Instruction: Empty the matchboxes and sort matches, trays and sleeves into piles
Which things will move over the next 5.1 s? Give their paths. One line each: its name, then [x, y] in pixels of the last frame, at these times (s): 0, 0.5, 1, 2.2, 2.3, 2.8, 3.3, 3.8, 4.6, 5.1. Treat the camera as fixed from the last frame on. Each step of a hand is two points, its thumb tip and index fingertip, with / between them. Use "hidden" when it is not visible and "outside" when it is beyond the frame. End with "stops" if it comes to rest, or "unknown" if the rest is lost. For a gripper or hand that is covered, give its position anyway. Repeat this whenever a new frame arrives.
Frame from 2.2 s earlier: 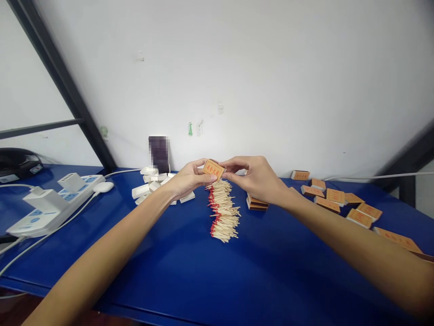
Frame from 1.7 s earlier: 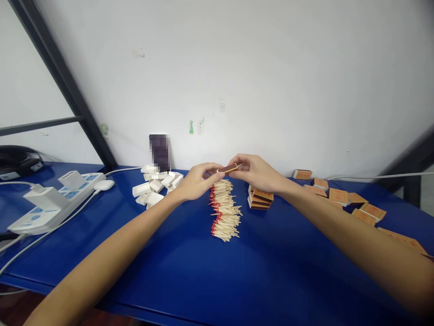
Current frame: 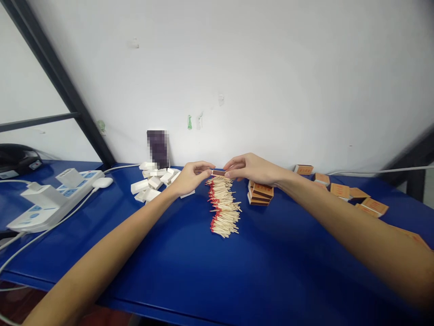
orange matchbox sleeve: [219, 173] [221, 174] [220, 172] [216, 166] [216, 166] [217, 171] [219, 174] [221, 178] [226, 182] [229, 180]
white matchbox tray: [214, 175] [213, 173] [213, 171] [222, 162] [223, 161] [223, 168] [227, 172] [222, 176] [215, 182] [217, 181]
left hand: [214, 172]/[216, 170] [216, 174]/[216, 173] [216, 174]/[215, 170] [212, 177]/[212, 163] [211, 177]/[212, 161] [213, 182]/[215, 159] [215, 184]/[217, 162] [213, 185]/[216, 170] [215, 186]/[218, 171] [216, 186]/[218, 175]
right hand: [226, 177]/[223, 174] [228, 179]/[224, 175] [227, 176]/[223, 170] [219, 167]/[220, 156] [218, 169]/[222, 157] [221, 177]/[222, 170] [225, 180]/[227, 174] [228, 184]/[222, 175] [232, 186]/[226, 180] [236, 184]/[231, 180]

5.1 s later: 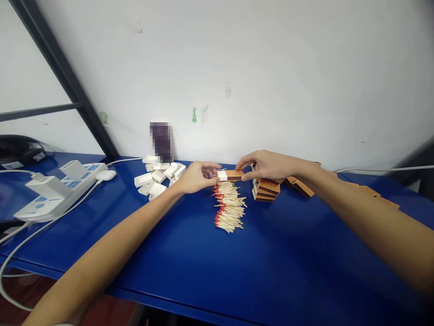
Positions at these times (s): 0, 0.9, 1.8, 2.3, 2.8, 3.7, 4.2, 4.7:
orange matchbox sleeve: [234, 175] [239, 173] [248, 151] [318, 166] [324, 167] [331, 167] [322, 179] [301, 180]
white matchbox tray: [222, 176] [225, 175] [222, 166] [191, 173] [175, 167] hidden hidden hidden
left hand: [220, 180]/[223, 170] [219, 180]/[223, 173] [216, 169]/[219, 164] [186, 177]/[189, 170] [173, 167]/[176, 165] [170, 164]/[171, 167] [182, 170]/[185, 170] [184, 172]/[187, 174]
right hand: [242, 179]/[236, 174] [247, 178]/[240, 173] [257, 154]/[249, 149] [330, 164]/[316, 164] [322, 169]/[316, 168] [321, 171]/[321, 168] [315, 184]/[320, 186] [302, 163]/[292, 171]

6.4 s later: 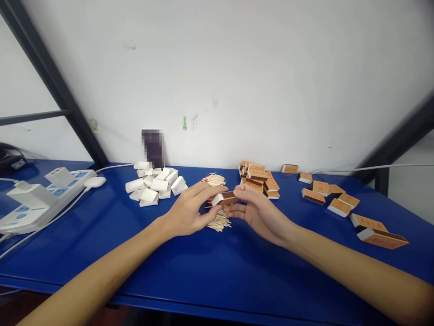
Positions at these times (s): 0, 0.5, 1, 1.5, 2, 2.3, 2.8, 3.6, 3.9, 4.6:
orange matchbox sleeve: [229, 197] [223, 199] [240, 206] [290, 175] [284, 185] stops
white matchbox tray: [218, 199] [212, 198] [218, 205] [218, 197] [185, 180] [174, 178] stops
orange matchbox sleeve: [290, 168] [290, 168] [290, 168] [290, 168] [290, 168] [291, 167] [290, 167] [252, 228] [239, 214] [236, 206]
white matchbox tray: hidden hidden hidden hidden hidden hidden hidden [230, 228] [224, 213] [223, 212]
left hand: [217, 205]/[228, 190] [213, 205]/[217, 192] [210, 211]/[216, 199] [210, 204]/[213, 192] [185, 183]/[188, 171] [177, 180]/[176, 172] [234, 263]/[227, 242] [237, 242]/[241, 221] [227, 227]/[234, 204] [225, 220]/[228, 199]
right hand: [233, 190]/[232, 193] [227, 207]/[225, 200] [247, 215]/[238, 203] [292, 181]/[298, 177] [285, 176]/[288, 181] [296, 170]/[295, 162] [294, 169]/[295, 169] [239, 238]/[242, 227] [234, 219]/[233, 211] [240, 204]/[237, 204]

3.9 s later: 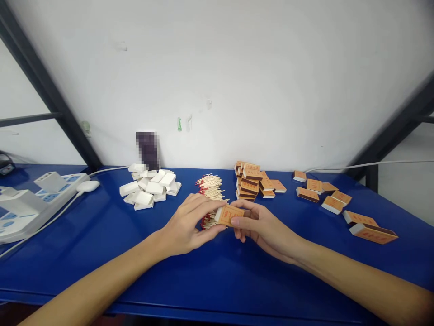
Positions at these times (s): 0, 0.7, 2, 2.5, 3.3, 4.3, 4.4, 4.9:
orange matchbox sleeve: [231, 216] [228, 209] [204, 191] [204, 180] [216, 192] [291, 162] [285, 172] [275, 182]
white matchbox tray: [219, 215] [218, 213] [222, 184] [198, 183] [208, 191] [212, 183] [209, 177] [161, 163]
left hand: [223, 228]/[228, 205] [220, 221]/[223, 200] [210, 198]/[209, 191] [214, 187]/[213, 176] [206, 196]/[209, 188] [206, 189]/[207, 181] [202, 181]/[202, 176] [154, 161]/[156, 164]
right hand: [229, 220]/[228, 212] [235, 205]/[232, 205] [220, 194]/[226, 184] [219, 183]/[220, 178] [227, 196]/[223, 188] [297, 165]/[299, 161] [288, 173]/[292, 171] [287, 181]/[289, 179]

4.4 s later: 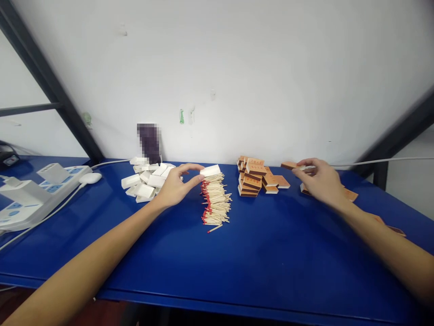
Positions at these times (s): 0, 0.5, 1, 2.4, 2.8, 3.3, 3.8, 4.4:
orange matchbox sleeve: [291, 166] [281, 178] stops
white matchbox tray: [211, 171] [162, 156] [148, 165] hidden hidden hidden hidden hidden
orange matchbox sleeve: hidden hidden hidden [270, 188] [232, 200] [210, 191] [201, 190] [216, 174]
white matchbox tray: hidden hidden hidden [259, 187] [237, 184] [205, 179] [210, 190] [204, 175]
left hand: [204, 175]/[204, 169] [156, 153]/[157, 157] [156, 161]/[153, 165] [200, 190]/[206, 187] [213, 205]/[225, 185] [214, 196]/[214, 179] [207, 193]/[205, 190] [208, 177]/[212, 171]
right hand: [293, 169]/[296, 167] [290, 177]/[293, 175] unknown

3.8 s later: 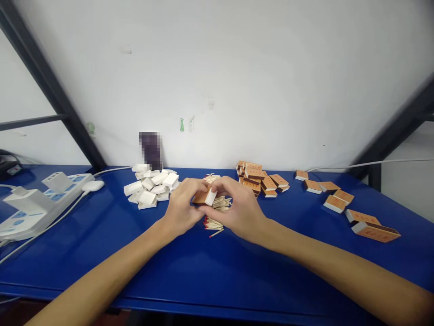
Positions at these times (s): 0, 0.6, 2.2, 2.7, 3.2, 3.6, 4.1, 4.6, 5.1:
orange matchbox sleeve: [203, 196] [216, 179] [276, 177] stops
white matchbox tray: [211, 196] [205, 181] [156, 175] stops
orange matchbox sleeve: [335, 203] [335, 203] hidden [328, 209] [266, 201] [225, 209] [220, 198] [223, 195] [223, 183]
white matchbox tray: hidden hidden hidden [325, 211] [273, 210] [212, 208] [208, 199] [210, 192] [209, 184]
left hand: [208, 198]/[206, 195] [208, 182]/[212, 177] [159, 174]/[159, 171] [182, 180]/[184, 180] [194, 180]/[199, 182] [219, 220]/[226, 196] [217, 205]/[219, 191] [206, 193]/[218, 188] [212, 188]/[220, 177]
right hand: [202, 206]/[210, 196] [220, 178]/[221, 181] [298, 181]/[299, 175] [323, 214]/[313, 204] [275, 205]/[271, 203] [231, 195]/[226, 198] [228, 203]/[235, 198] [228, 188]/[221, 194] [226, 190]/[228, 182]

